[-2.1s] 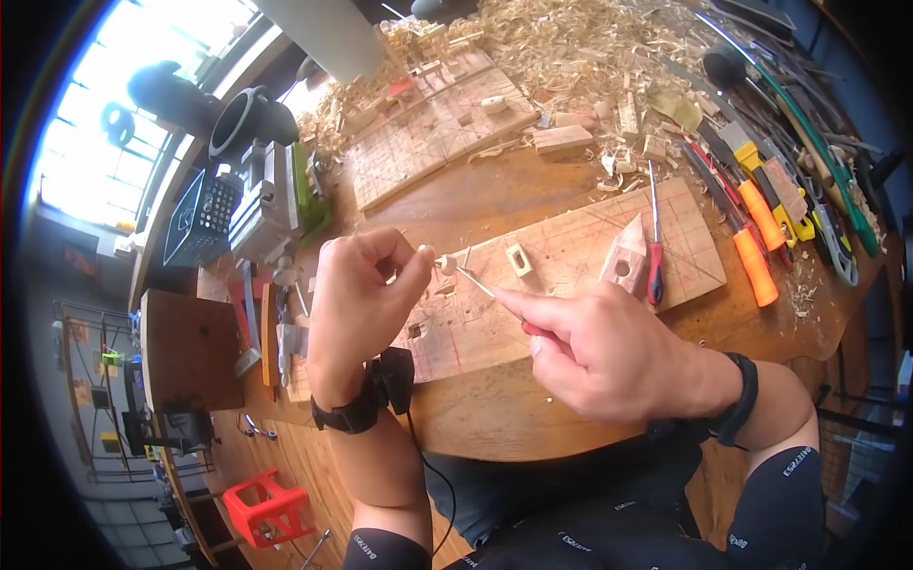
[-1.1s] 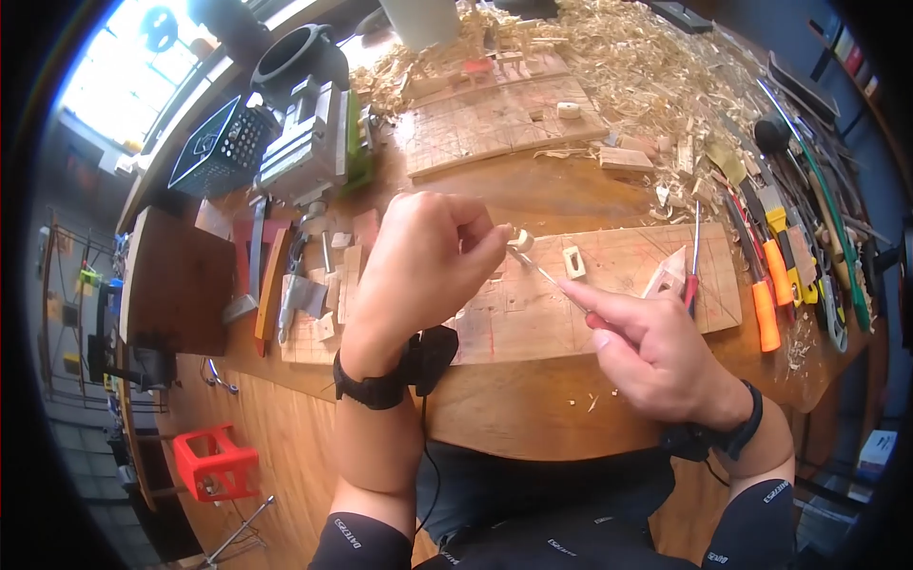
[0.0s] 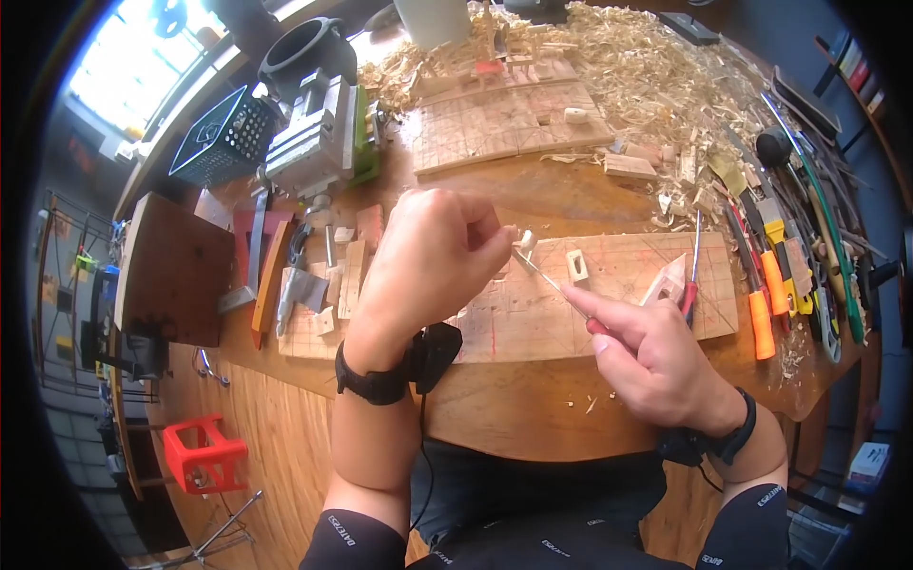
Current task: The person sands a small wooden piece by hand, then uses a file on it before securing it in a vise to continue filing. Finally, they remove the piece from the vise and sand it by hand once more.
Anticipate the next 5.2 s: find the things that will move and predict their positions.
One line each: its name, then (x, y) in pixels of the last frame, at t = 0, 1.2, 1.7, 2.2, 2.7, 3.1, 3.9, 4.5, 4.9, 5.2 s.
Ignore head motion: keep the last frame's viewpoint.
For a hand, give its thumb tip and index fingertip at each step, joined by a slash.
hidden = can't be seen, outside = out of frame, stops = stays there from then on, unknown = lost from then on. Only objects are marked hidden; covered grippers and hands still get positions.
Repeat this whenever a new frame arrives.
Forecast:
left hand: (505, 233)/(476, 248) (516, 226)/(497, 231) (512, 227)/(504, 226) (511, 230)/(506, 230) (516, 229)/(500, 232) (516, 230)/(500, 233) (517, 228)/(501, 233) stops

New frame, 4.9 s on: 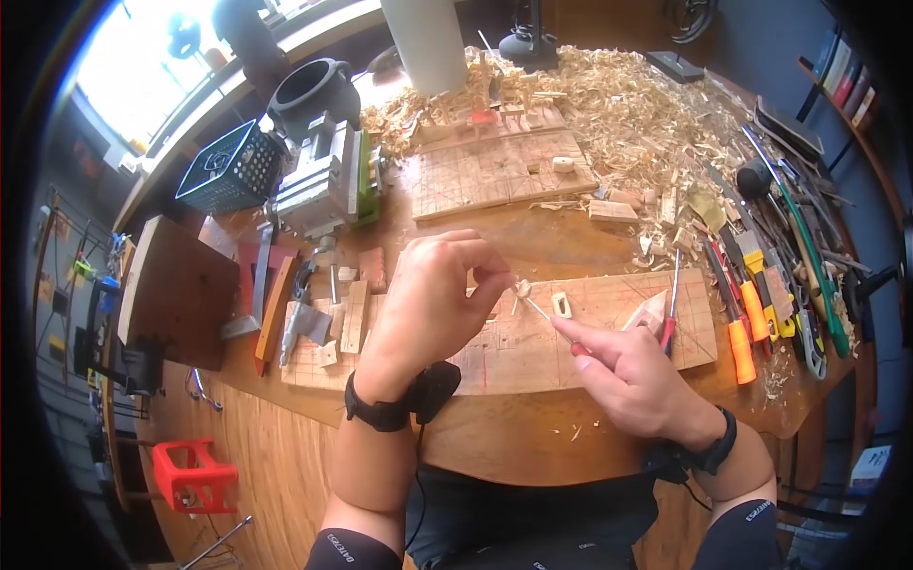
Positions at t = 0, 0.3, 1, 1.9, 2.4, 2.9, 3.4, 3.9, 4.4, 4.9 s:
small carved wooden piece: (522, 288) (521, 292) (512, 292) (506, 268) stops

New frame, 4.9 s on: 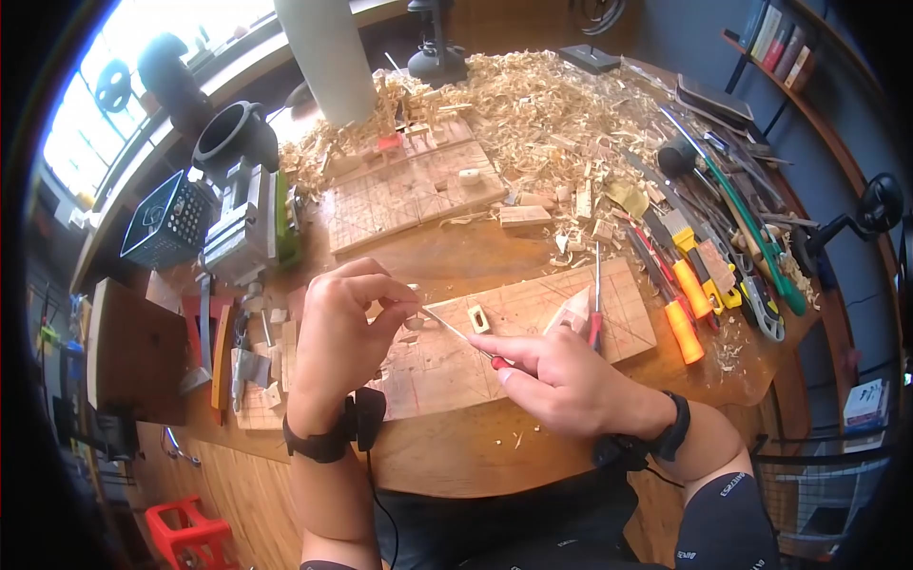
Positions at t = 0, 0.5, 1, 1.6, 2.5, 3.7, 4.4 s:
red-handled needle file: (474, 345) (475, 346) (476, 345) (657, 187) (655, 144) (594, 200) (576, 167)
rectangular wooden offcut block: (524, 217) (524, 217) (524, 217) (524, 217) (524, 217) (520, 240) (517, 249)
right hand: (508, 372)/(476, 336) (508, 372)/(478, 339) (505, 372)/(474, 334) (671, 189)/(662, 185) (661, 145)/(657, 143) (603, 191)/(595, 189) (586, 163)/(581, 159)

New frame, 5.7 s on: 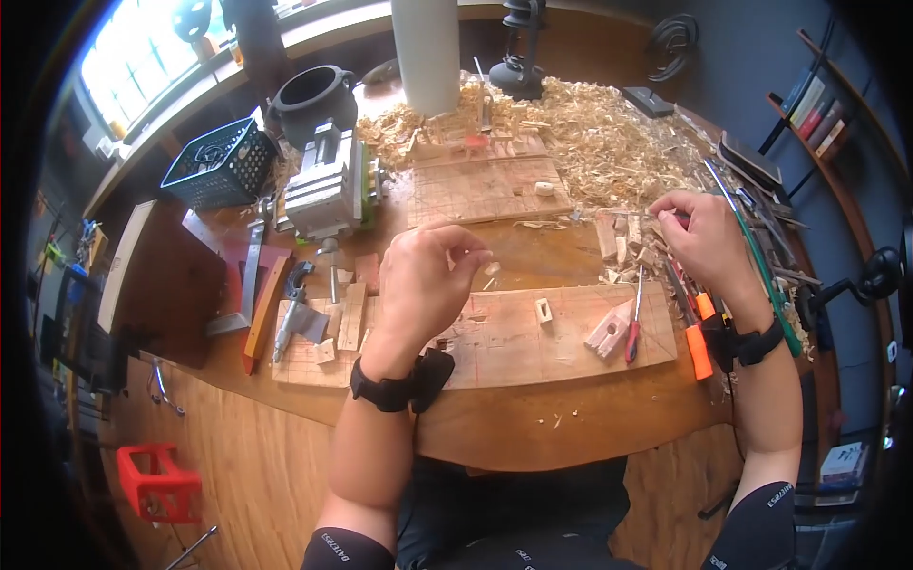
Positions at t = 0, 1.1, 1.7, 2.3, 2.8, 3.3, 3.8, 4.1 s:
red-handled needle file: (649, 212) (678, 250) (688, 247) (693, 223) (710, 263) (676, 227) (642, 195) (663, 164)
right hand: (667, 216)/(661, 218) (695, 248)/(688, 252) (702, 243)/(692, 243) (709, 226)/(703, 226) (722, 267)/(716, 267) (688, 232)/(680, 231) (648, 196)/(644, 193) (665, 164)/(662, 163)

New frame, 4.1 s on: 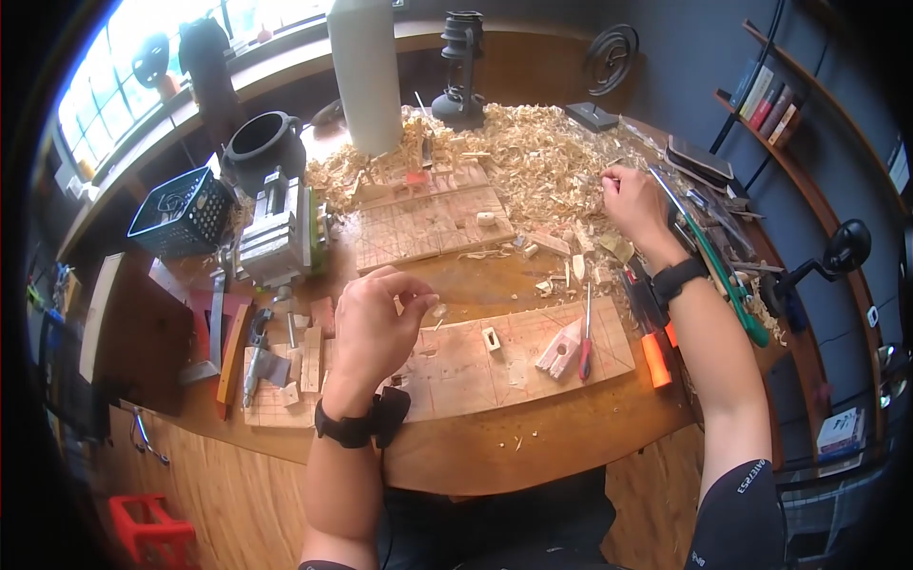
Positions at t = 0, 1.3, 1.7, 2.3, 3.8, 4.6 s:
red-handled needle file: (603, 180) (594, 177) (553, 172) (596, 153) (596, 185) (618, 200)
right hand: (605, 179)/(602, 178) (599, 174)/(599, 173) (564, 175)/(554, 172) (603, 158)/(601, 160) (599, 187)/(597, 187) (625, 200)/(622, 197)

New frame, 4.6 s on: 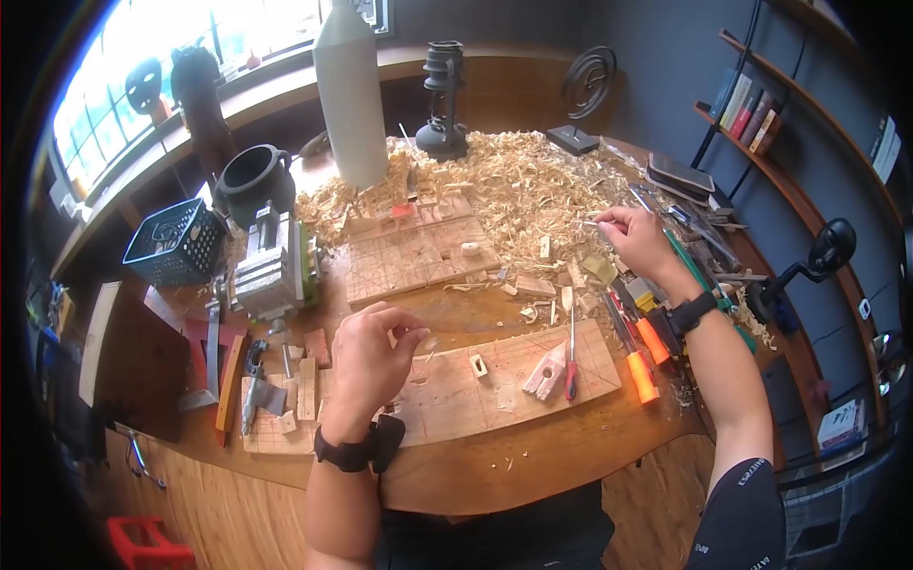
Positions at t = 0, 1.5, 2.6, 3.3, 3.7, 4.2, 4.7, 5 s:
red-handled needle file: (598, 224) (558, 207) (568, 247) (570, 282) (555, 304) (560, 295) (593, 267) (602, 257)
right hand: (605, 224)/(602, 220) (561, 210)/(560, 209) (580, 245)/(573, 250) (578, 274)/(576, 279) (563, 295)/(557, 299) (569, 298)/(566, 299) (604, 259)/(601, 257) (611, 253)/(609, 252)

